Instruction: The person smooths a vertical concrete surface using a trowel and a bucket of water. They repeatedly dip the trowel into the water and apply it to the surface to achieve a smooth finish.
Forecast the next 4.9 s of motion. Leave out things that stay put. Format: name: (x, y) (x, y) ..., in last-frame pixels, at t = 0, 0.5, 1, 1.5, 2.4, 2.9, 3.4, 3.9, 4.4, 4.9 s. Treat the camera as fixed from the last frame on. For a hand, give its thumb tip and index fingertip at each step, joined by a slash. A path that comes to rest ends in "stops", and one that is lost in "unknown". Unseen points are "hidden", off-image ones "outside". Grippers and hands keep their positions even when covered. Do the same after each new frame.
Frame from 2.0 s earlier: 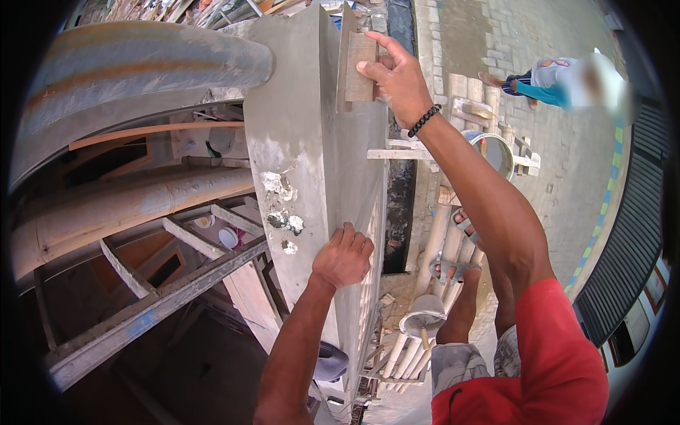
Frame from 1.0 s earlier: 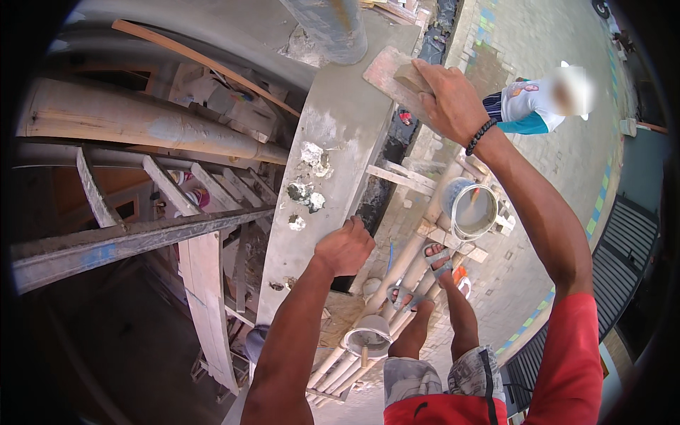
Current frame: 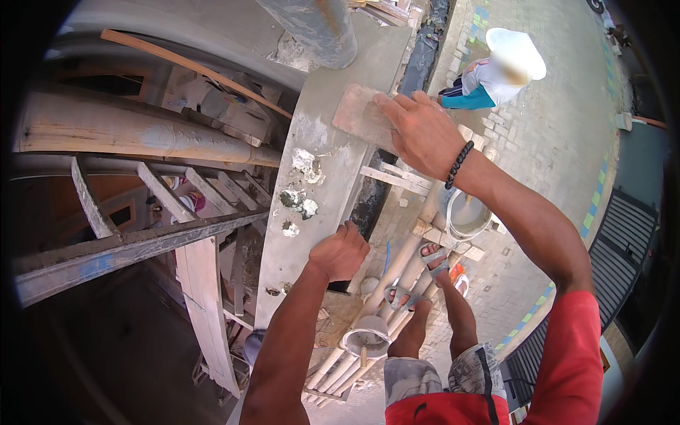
reddish wooden plastering float: (372, 117) (408, 87) (442, 138) (395, 87) (385, 168) (372, 148) (370, 151) (367, 172) (367, 195) (374, 189)
left hand: (354, 258)/(355, 243) (358, 255)/(356, 242) (359, 255)/(358, 242) (358, 253)/(358, 240) (356, 255)/(356, 243) (348, 260)/(354, 245) (344, 261)/(348, 246) (341, 264)/(342, 251) stops
right hand: (402, 133)/(389, 110) (415, 85)/(428, 65) (448, 150)/(460, 126) (422, 100)/(408, 65) (392, 161)/(398, 141) (378, 154)/(385, 132) (379, 157)/(382, 129) (376, 178)/(376, 148) (380, 188)/(381, 161) (383, 188)/(384, 162)

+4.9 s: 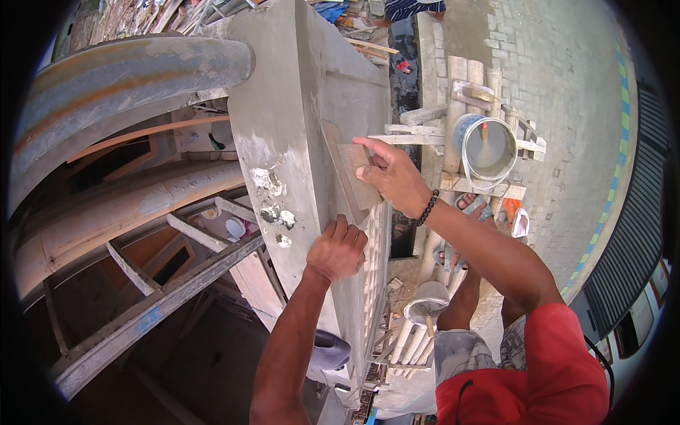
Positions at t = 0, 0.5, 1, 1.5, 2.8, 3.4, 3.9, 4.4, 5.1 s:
reddish wooden plastering float: (351, 173) (351, 125) (342, 158) (334, 113) (354, 142) (317, 63) (384, 95) (351, 117) (386, 78)
left hand: (357, 251)/(354, 238) (355, 249)/(355, 238) (358, 248)/(357, 235) (361, 249)/(358, 236) (369, 242)/(363, 232) stops
right hand: (358, 169)/(354, 139) (359, 130)/(359, 101) (353, 155)/(346, 126) (341, 118)/(340, 93) (355, 142)/(355, 113) (346, 53)/(310, 30) (376, 92)/(378, 54) (352, 113)/(356, 87) (401, 82)/(388, 45)

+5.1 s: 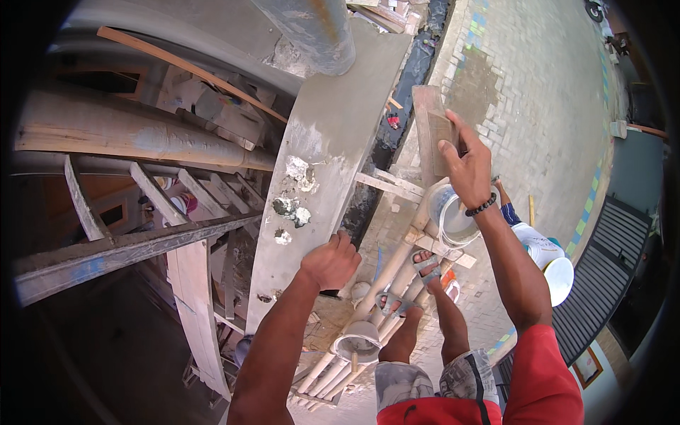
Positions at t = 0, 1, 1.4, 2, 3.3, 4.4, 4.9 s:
reddish wooden plastering float: (436, 136) (376, 126) (480, 234) (481, 264) (461, 240) (449, 269) (437, 274)
right hand: (445, 144)/(449, 114) (403, 140)/(384, 119) (489, 228)/(485, 213) (492, 263)/(485, 259) (475, 250)/(476, 239) (458, 277)/(458, 260) (447, 279)/(447, 262)

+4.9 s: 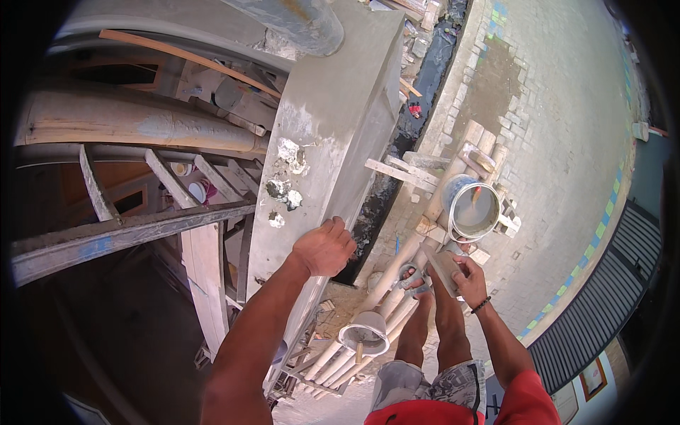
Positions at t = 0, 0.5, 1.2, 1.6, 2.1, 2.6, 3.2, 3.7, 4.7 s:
reddish wooden plastering float: (443, 268) (338, 140) (302, 115) (312, 118) stops
gray cement-coated plastering float: (478, 160) (478, 160) (478, 160) (478, 160) (478, 160) (476, 154) outside (361, 6) (367, 12)
right hand: (454, 274)/(455, 256) (387, 159)/(359, 133) (334, 135)/(306, 110) (443, 190)/(442, 168) (492, 174)/(492, 163) (485, 165)/(486, 154) outside (376, 2)/outside (376, 12)/(369, 10)

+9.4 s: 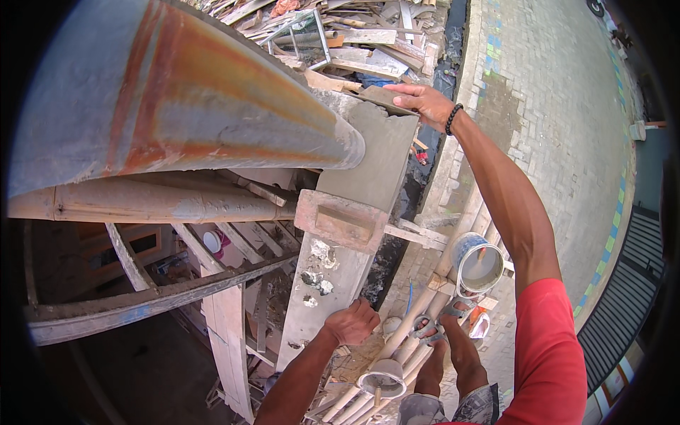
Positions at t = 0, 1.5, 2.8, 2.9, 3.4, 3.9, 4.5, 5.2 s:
gray cement-coated plastering float: (382, 101) (382, 99) (502, 371) (497, 375) (472, 358) (437, 401) (408, 394) (371, 362)
left hand: (365, 327)/(368, 316) (367, 327)/(367, 316) (366, 310)/(368, 302) (367, 309)/(368, 302) (369, 308)/(371, 301) (432, 400)/(435, 387) (406, 396)/(402, 388) (365, 367)/(371, 361)
right hand: (392, 101)/(384, 90) (394, 98)/(385, 88) (516, 377)/(510, 367) (510, 381)/(504, 370) (490, 362)/(477, 357) (447, 400)/(441, 389) (425, 368)/(425, 358) (530, 348)/(533, 342)

